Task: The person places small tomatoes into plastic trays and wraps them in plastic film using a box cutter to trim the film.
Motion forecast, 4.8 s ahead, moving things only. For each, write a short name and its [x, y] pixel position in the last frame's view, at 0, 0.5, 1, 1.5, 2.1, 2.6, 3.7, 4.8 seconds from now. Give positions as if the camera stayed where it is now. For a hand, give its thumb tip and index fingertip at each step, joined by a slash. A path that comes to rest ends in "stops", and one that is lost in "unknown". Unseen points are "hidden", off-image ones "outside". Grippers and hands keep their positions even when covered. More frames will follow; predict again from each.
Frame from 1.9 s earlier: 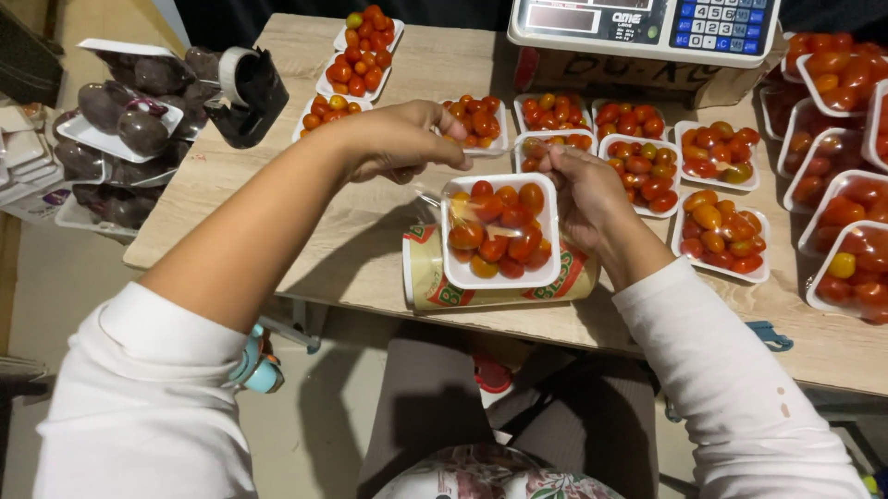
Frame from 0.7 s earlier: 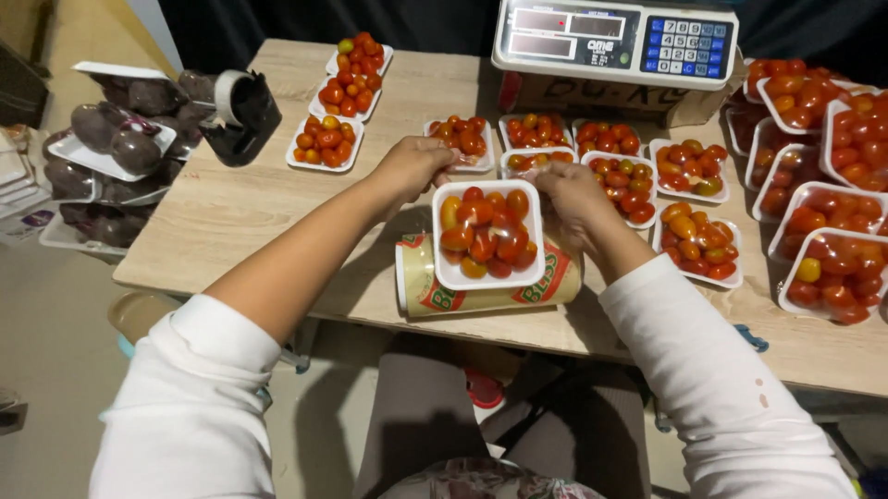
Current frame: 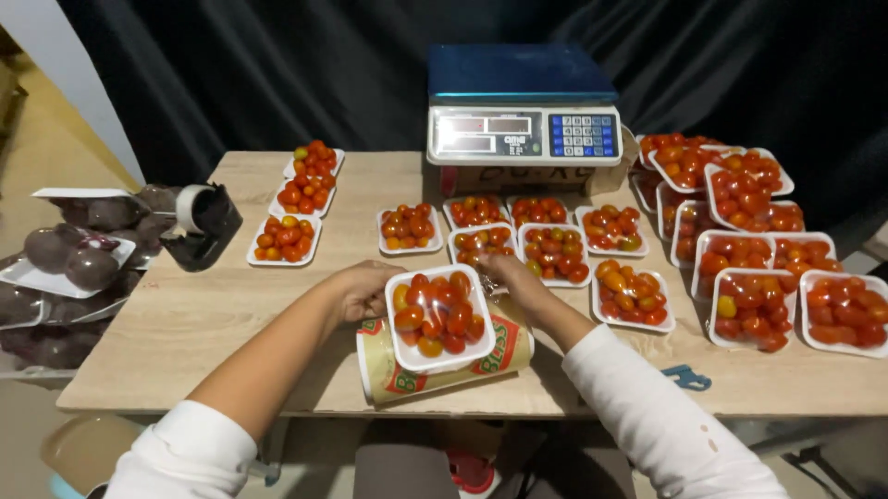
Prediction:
white tray of cherry tomatoes: [438, 317] [439, 320] [440, 317] [440, 307] [477, 411] [481, 423] [474, 442] [479, 440]
roll of plastic film: [445, 359] [445, 359] [445, 359] [448, 351] [469, 328] [478, 332] stops
blue box cutter: [676, 377] [676, 377] [676, 377] [676, 377] [676, 377] [676, 377] [676, 377] [552, 364]
left hand: [414, 277]/[408, 286] [407, 289]/[424, 278] [388, 244]/[429, 284] [407, 254]/[426, 289] [457, 333]/[467, 371] [458, 345]/[465, 376] [431, 375]/[472, 404] [449, 382]/[478, 375]
right hand: [478, 257]/[475, 268] [453, 270]/[460, 296] [456, 267]/[468, 294] [505, 288]/[497, 272] [541, 287]/[531, 286] [586, 418]/[543, 463] [498, 369]/[482, 386] [598, 345]/[565, 354]

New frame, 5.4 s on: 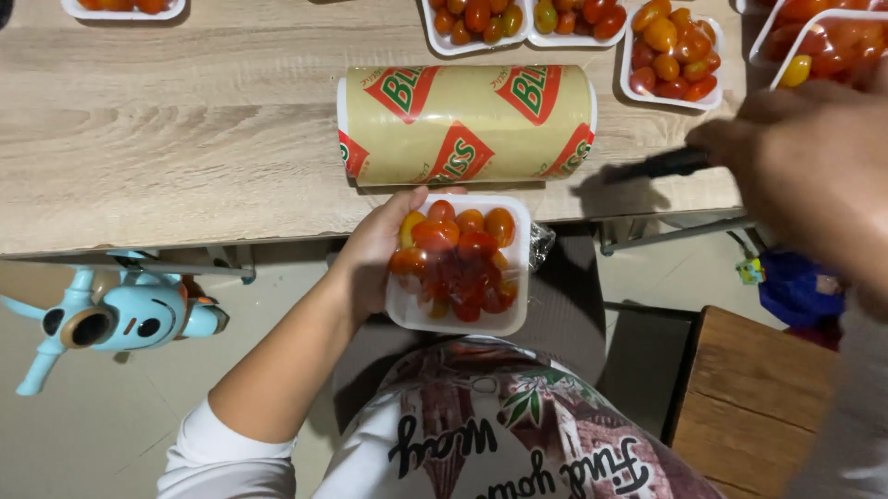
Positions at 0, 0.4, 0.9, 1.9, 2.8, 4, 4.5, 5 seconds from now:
white tray of cherry tomatoes: [459, 262] [461, 263] [464, 264] [458, 345] [523, 396] [511, 363] [518, 374] [512, 374]
blue box cutter: [666, 164] [601, 177] [502, 180] [439, 207] [475, 199] stops
left hand: [425, 191]/[459, 190] [425, 191]/[444, 219] [428, 193]/[450, 213] [416, 273]/[457, 265] [496, 360]/[516, 345] [460, 319]/[512, 323] [469, 324]/[521, 333] [450, 329]/[510, 332]
right hand: [719, 149]/[695, 126] [626, 181]/[620, 174] [536, 169]/[522, 165] [460, 220]/[447, 202] [565, 330]/[562, 338] [640, 314]/[632, 322] [608, 308]/[604, 313] [606, 288]/[599, 296]

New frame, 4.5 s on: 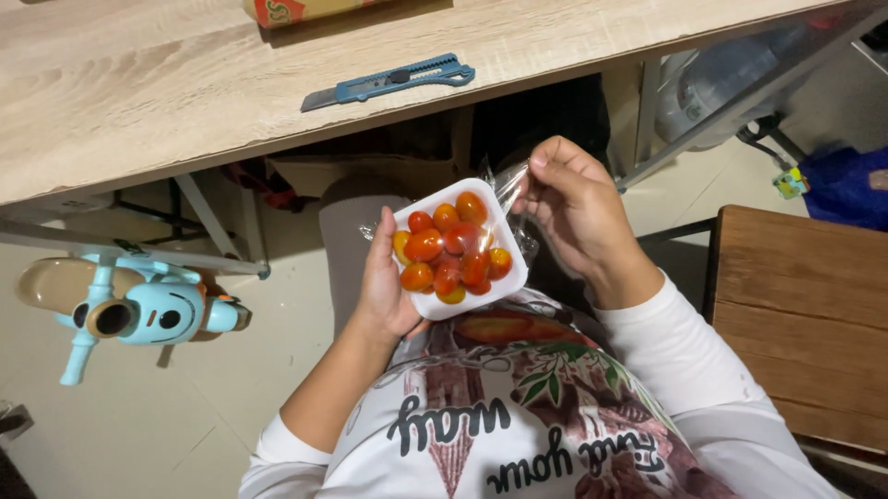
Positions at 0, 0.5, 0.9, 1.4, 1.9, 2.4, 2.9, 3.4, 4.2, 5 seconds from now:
white tray of cherry tomatoes: [455, 249] [451, 253] [480, 248] [495, 258] [464, 260] [476, 155] [408, 79] [410, 115] [423, 138] [441, 157]
left hand: [387, 198]/[454, 209] [372, 208]/[445, 212] [407, 196]/[472, 199] [428, 208]/[490, 197] [411, 195]/[462, 211] [339, 137]/[414, 106] [288, 77]/[367, 38] [294, 98]/[382, 75] [311, 108]/[401, 93] [342, 104]/[427, 112]
right hand: [533, 158]/[531, 165] [536, 146]/[530, 157] [482, 190]/[490, 182] [478, 214]/[477, 203] [519, 171]/[480, 176] [548, 129]/[520, 118] [473, 134]/[481, 103] [495, 103]/[494, 75] [531, 97]/[526, 98] [522, 115]/[522, 121]

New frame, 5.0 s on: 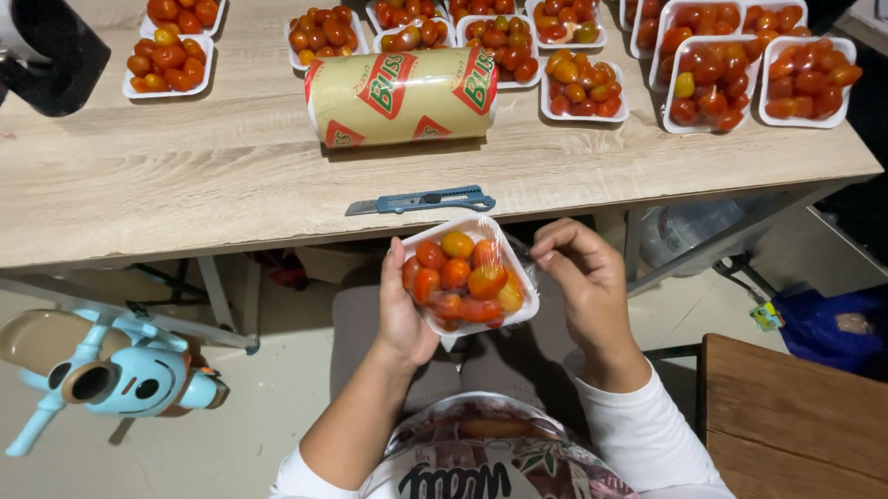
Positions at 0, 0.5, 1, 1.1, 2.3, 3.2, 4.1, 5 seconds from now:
white tray of cherry tomatoes: [466, 276] [462, 270] [453, 268] [457, 271] [490, 288] [498, 301] [495, 292] [482, 276]
left hand: [392, 226]/[458, 237] [387, 224]/[454, 235] [387, 230]/[444, 236] [393, 238]/[445, 246] [427, 246]/[472, 258] [453, 267]/[491, 272] [434, 260]/[470, 260] [426, 297]/[455, 268]
right hand: [538, 251]/[538, 256] [544, 261]/[540, 269] [549, 252]/[541, 266] [552, 246]/[531, 253] [571, 216]/[565, 223] [509, 250]/[504, 257] [501, 241]/[485, 241] [546, 249]/[513, 229]

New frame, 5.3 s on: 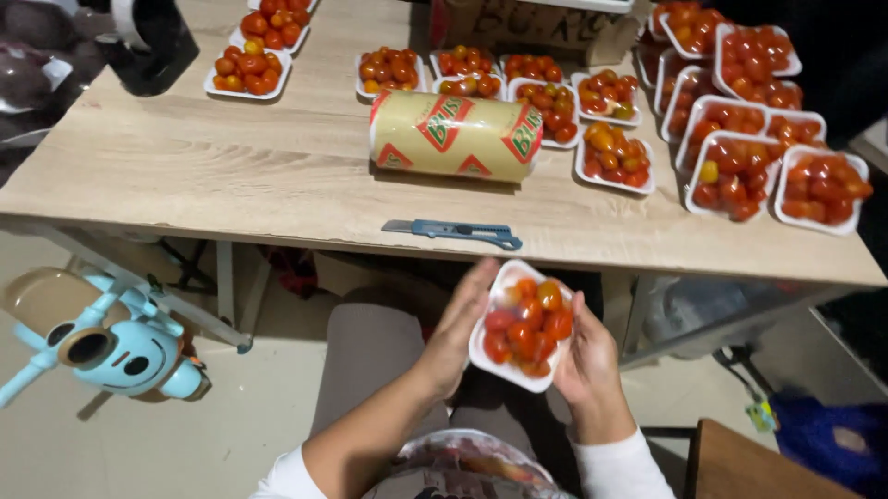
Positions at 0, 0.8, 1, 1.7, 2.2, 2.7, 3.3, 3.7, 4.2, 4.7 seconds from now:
white tray of cherry tomatoes: [524, 326] [549, 289] [516, 262] [326, 73] [325, 59] [321, 69] stops
blue box cutter: [452, 231] [452, 231] [452, 231] [452, 231] [452, 231] [452, 231] [437, 218] [459, 227] [563, 200] [566, 157]
white tray of cherry tomatoes: [247, 72] [247, 72] [247, 72] [247, 72] [247, 72] [247, 72] [226, 92] [208, 109] [211, 112] [241, 131]
left hand: [484, 297]/[489, 265] [502, 265]/[531, 266] [461, 237]/[494, 234] [274, 51]/[288, 67] [284, 26]/[304, 72] [171, 70]/[168, 75] [196, 115]/[191, 110] [180, 146]/[164, 143] [180, 148]/[183, 131] [191, 167]/[193, 152]
right hand: [574, 293]/[544, 279] [597, 273]/[577, 260] [598, 248]/[563, 227] [548, 206]/[558, 196] [547, 214]/[556, 204] [545, 212]/[553, 204] [489, 215]/[473, 199] [489, 255]/[461, 228] [599, 223]/[580, 199] [388, 188]/[382, 177]

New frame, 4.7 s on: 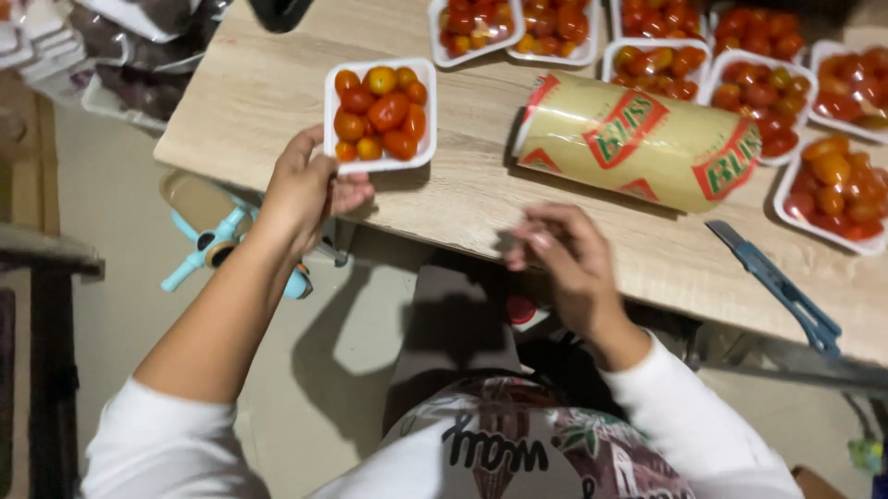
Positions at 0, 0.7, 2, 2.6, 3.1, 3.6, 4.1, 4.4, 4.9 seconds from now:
roll of plastic film: [635, 143] [635, 143] [608, 182] [605, 172] [614, 172] [609, 205] [608, 218] [664, 207] [649, 215]
white tray of cherry tomatoes: [380, 115] [649, 187] [877, 270] [884, 286] [873, 271] [724, 119] [635, 103] [631, 110] [631, 186]
left hand: [331, 160]/[331, 134] [578, 224]/[578, 186] [619, 166]/[626, 112] [647, 132]/[647, 146] [631, 140]/[651, 141] [626, 227]/[594, 212] [629, 189]/[635, 185] [710, 180]/[696, 170] [778, 131]/[814, 121]
right hand: [539, 234]/[531, 210] [742, 231]/[720, 181] outside outside outside [834, 119]/[791, 92] [724, 71]/[681, 66] [704, 76]/[664, 78] [689, 97]/[705, 104]

